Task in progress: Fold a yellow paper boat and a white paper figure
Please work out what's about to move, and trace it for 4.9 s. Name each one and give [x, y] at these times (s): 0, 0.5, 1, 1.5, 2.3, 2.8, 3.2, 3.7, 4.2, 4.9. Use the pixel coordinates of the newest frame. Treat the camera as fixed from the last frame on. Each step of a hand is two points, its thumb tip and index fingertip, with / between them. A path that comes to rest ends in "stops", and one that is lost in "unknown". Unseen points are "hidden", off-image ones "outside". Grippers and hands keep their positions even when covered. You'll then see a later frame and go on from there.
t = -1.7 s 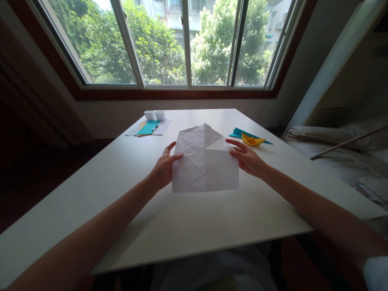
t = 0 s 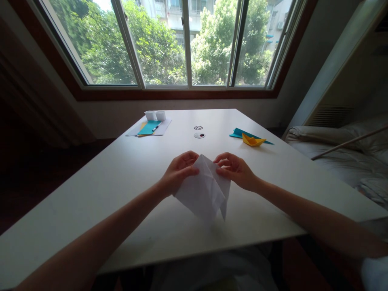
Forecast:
white origami paper: [204, 188] [208, 193] [211, 190] [212, 189] [212, 178] [212, 177] [214, 177] [211, 182] [212, 182] [209, 180]
left hand: [203, 170]/[200, 164] [207, 171]/[199, 162] [202, 180]/[209, 175] [204, 190]/[210, 175] [200, 185]/[209, 186] [199, 188]/[209, 188] [205, 191]/[215, 191] [210, 189]/[210, 167] [206, 180]/[205, 169] [204, 180]/[203, 178]
right hand: [219, 171]/[215, 165] [218, 170]/[209, 175] [217, 178]/[212, 178] [217, 192]/[213, 178] [224, 172]/[220, 174] [224, 168]/[220, 171] [227, 163]/[219, 165] [217, 182]/[209, 169] [218, 185]/[212, 166] [219, 178]/[215, 174]

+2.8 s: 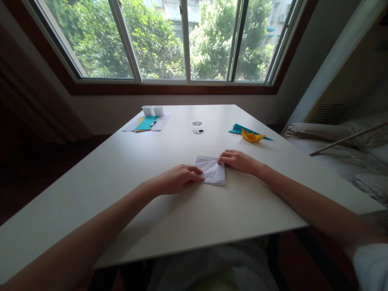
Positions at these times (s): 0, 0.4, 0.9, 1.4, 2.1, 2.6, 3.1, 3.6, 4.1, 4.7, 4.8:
left hand: [197, 181]/[208, 182] [204, 185]/[214, 185] [209, 183]/[209, 161] [205, 173]/[204, 163] [202, 174]/[202, 172] [215, 171]/[214, 163] [214, 177]/[210, 161] [195, 180]/[192, 159] [195, 175]/[202, 175] [198, 180]/[205, 174] [200, 182]/[206, 175]
right hand: [223, 162]/[219, 165] [226, 156]/[218, 158] [216, 175]/[208, 163] [217, 178]/[211, 160] [218, 172]/[213, 168] [217, 172]/[217, 173] [218, 173]/[219, 174] [218, 173]/[219, 173] [214, 179]/[219, 177] [220, 162]/[220, 161] [220, 162]/[221, 162]

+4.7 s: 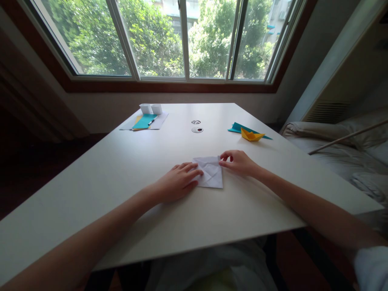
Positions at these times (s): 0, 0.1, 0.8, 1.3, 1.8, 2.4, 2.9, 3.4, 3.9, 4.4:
white origami paper: [208, 172] [210, 173] [211, 175] [210, 176] [210, 176] [210, 176] [212, 183] stops
left hand: [197, 182]/[204, 175] [199, 184]/[205, 176] [203, 186]/[209, 173] [201, 187]/[208, 173] [201, 187]/[207, 173] [200, 179]/[206, 171] [194, 171]/[196, 173] [194, 173]/[196, 174] [193, 174]/[194, 177] [190, 177]/[195, 179]
right hand: [220, 163]/[220, 161] [220, 162]/[221, 162] [219, 165]/[218, 162] [217, 170]/[214, 171] [218, 175]/[213, 176] [219, 173]/[213, 174] [218, 168]/[216, 167] [219, 166]/[217, 169] [220, 172]/[217, 170] [224, 175]/[218, 179]

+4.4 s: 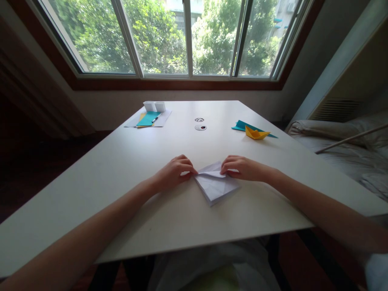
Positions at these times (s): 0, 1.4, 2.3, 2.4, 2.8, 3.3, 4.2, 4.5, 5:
white origami paper: [215, 182] [216, 183] [218, 182] [218, 182] [216, 177] [214, 175] stops
left hand: [193, 174]/[198, 176] [204, 186]/[211, 177] [200, 188]/[210, 178] [200, 188]/[210, 177] [206, 189]/[215, 190] [206, 184]/[211, 185] [206, 180]/[209, 178] [205, 181]/[210, 169] [206, 183]/[211, 170]
right hand: [227, 173]/[222, 177] [221, 179]/[212, 175] [224, 174]/[224, 176] [222, 176]/[223, 179] [221, 174]/[220, 176] [220, 173]/[211, 174] [233, 173]/[218, 168] [233, 172]/[219, 168] [233, 170]/[222, 166]

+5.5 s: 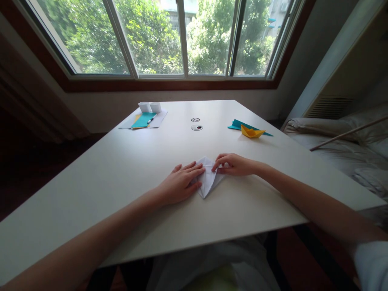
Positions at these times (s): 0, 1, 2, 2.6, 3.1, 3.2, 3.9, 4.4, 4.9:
left hand: [202, 183]/[207, 169] [205, 189]/[208, 170] [205, 189]/[202, 167] [205, 191]/[203, 167] [206, 190]/[203, 167] [206, 191]/[204, 167] [204, 192]/[208, 171] [205, 196]/[207, 170] [204, 197]/[207, 170]
right hand: [220, 172]/[212, 172] [210, 167]/[211, 168] [212, 184]/[210, 178] [210, 187]/[207, 181] [209, 186]/[205, 180] [209, 183]/[202, 177] [216, 186]/[211, 185] [209, 193]/[208, 196] [206, 196]/[205, 198]

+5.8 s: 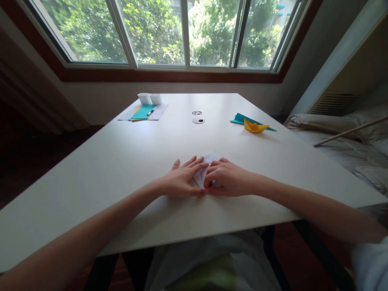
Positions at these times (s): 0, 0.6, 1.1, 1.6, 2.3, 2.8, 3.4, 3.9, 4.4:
white origami paper: [205, 171] [210, 172] [209, 174] [211, 174] [211, 174] [212, 174] [210, 171] [213, 172] [213, 172]
left hand: [206, 193]/[209, 163] [206, 194]/[209, 164] [205, 194]/[208, 164] [211, 182]/[209, 166] [211, 179]/[210, 167] [212, 185]/[210, 167] [214, 185]/[209, 167] [214, 186]/[210, 167] [212, 194]/[209, 166]
right hand: [209, 191]/[208, 192] [220, 171]/[217, 169] [213, 171]/[214, 167] [213, 169]/[214, 167] [210, 165]/[212, 165] [211, 162]/[217, 158] [213, 179]/[216, 162] [220, 164]/[223, 156] [220, 164]/[223, 159]

